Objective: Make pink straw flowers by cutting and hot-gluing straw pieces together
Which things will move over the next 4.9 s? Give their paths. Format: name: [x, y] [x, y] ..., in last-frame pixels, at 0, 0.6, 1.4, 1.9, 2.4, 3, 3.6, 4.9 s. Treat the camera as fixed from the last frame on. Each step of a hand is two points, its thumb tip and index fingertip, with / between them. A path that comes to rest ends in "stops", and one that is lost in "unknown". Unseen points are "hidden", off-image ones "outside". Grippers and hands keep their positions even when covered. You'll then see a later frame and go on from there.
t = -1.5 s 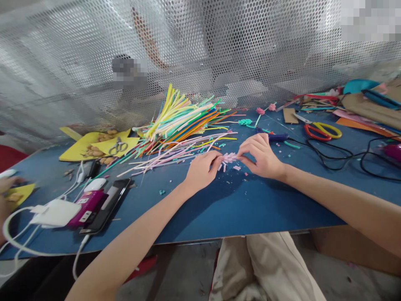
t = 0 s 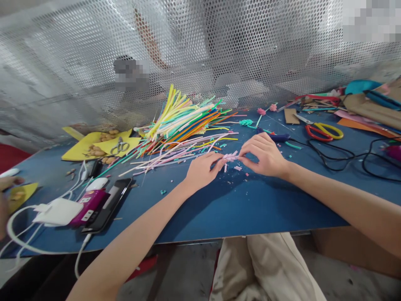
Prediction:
bundle of mint and pastel straws: [180, 117] [180, 117] [180, 117] [192, 100] [147, 59] [160, 77] [155, 82] [152, 82]
bundle of orange, yellow, blue and green straws: [192, 128] [192, 128] [192, 128] [194, 118] [161, 65] [179, 88] stops
left hand: [225, 161]/[226, 160] [224, 160]/[224, 161] [191, 131]/[173, 113] [185, 128]/[171, 112] [171, 94]/[149, 90] [171, 115]/[159, 112] [170, 120]/[154, 116] [167, 113]/[156, 112]

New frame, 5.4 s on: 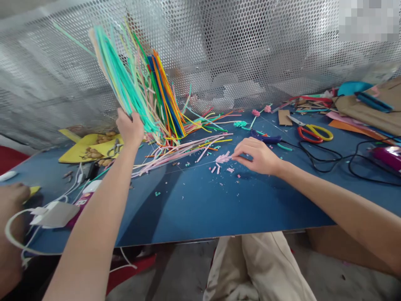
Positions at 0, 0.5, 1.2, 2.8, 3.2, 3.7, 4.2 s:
bundle of mint and pastel straws: [120, 78] [156, 110] [156, 105] [150, 111] stops
bundle of orange, yellow, blue and green straws: [165, 96] [165, 96] [165, 96] hidden [180, 180] [180, 180] [171, 171]
bundle of purple, red and green straws: hidden hidden hidden hidden [153, 118] [155, 126] [154, 131]
left hand: [133, 115]/[131, 114] [163, 133]/[159, 134] [172, 126]/[170, 124] unknown

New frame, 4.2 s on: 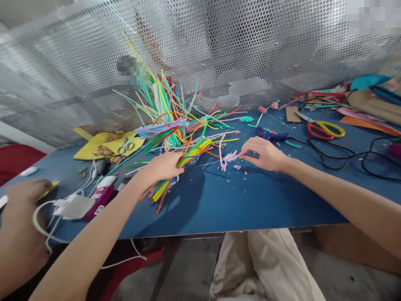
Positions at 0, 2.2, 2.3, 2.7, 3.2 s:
bundle of orange, yellow, blue and green straws: [179, 167] [160, 110] stops
left hand: [182, 169]/[182, 162] [145, 114]/[140, 112] unknown

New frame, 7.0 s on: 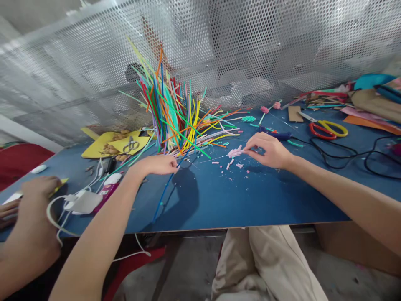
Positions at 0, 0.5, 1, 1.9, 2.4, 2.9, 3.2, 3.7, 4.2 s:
blue straw pair: [167, 186] [144, 123] [161, 106] hidden hidden hidden hidden hidden hidden
handful of yellow and orange straws: [193, 125] [193, 125] [193, 125] [194, 117] [187, 91] [159, 113] [159, 115] [159, 116] [158, 119]
left hand: [176, 172]/[171, 173] [147, 123]/[143, 127] [161, 114]/[158, 115] [198, 120]/[193, 119] [193, 99]/[191, 100] [165, 117]/[156, 114] [162, 118]/[153, 116] [166, 120]/[151, 107] [164, 118]/[151, 106]

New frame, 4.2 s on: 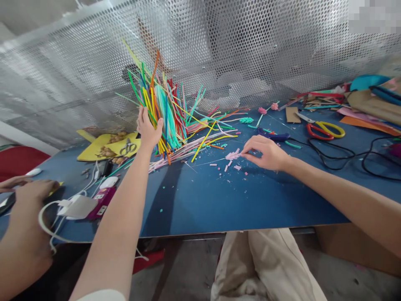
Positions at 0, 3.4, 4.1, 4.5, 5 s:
pink straw flower: [233, 156] [222, 153] [219, 151] [218, 153] [217, 155]
red and yellow scissors: [320, 128] [248, 138] [283, 115] [254, 140] [249, 151]
left hand: [161, 121]/[148, 108] [217, 154]/[219, 150] [210, 154]/[216, 150] [211, 156]/[215, 149] [214, 159]/[217, 155]
right hand: [244, 156]/[243, 156] [239, 152]/[250, 146] [266, 123]/[279, 124] [249, 149]/[258, 140] [249, 156]/[256, 147]

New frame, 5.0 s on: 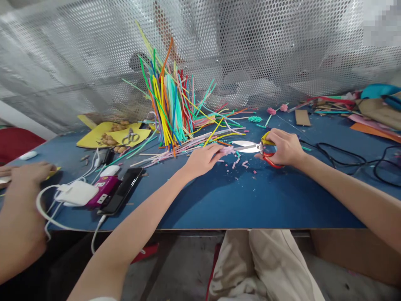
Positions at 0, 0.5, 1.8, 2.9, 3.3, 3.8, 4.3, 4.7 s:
pink straw flower: [226, 150] [225, 145] [228, 150] [229, 149] [233, 153] [237, 160] stops
red and yellow scissors: [261, 148] [259, 146] [257, 152] [297, 116] [306, 127] [315, 130] stops
left hand: [224, 154]/[225, 150] [221, 149]/[220, 146] [225, 153]/[225, 152] [223, 151]/[223, 153] [227, 155]/[228, 153] [232, 161]/[233, 159] stops
right hand: [258, 153]/[267, 145] [259, 151]/[265, 142] [256, 155]/[261, 148] [290, 123]/[300, 123] [297, 120]/[305, 120] [247, 159]/[240, 157] [247, 158]/[246, 157] [246, 158]/[246, 156]

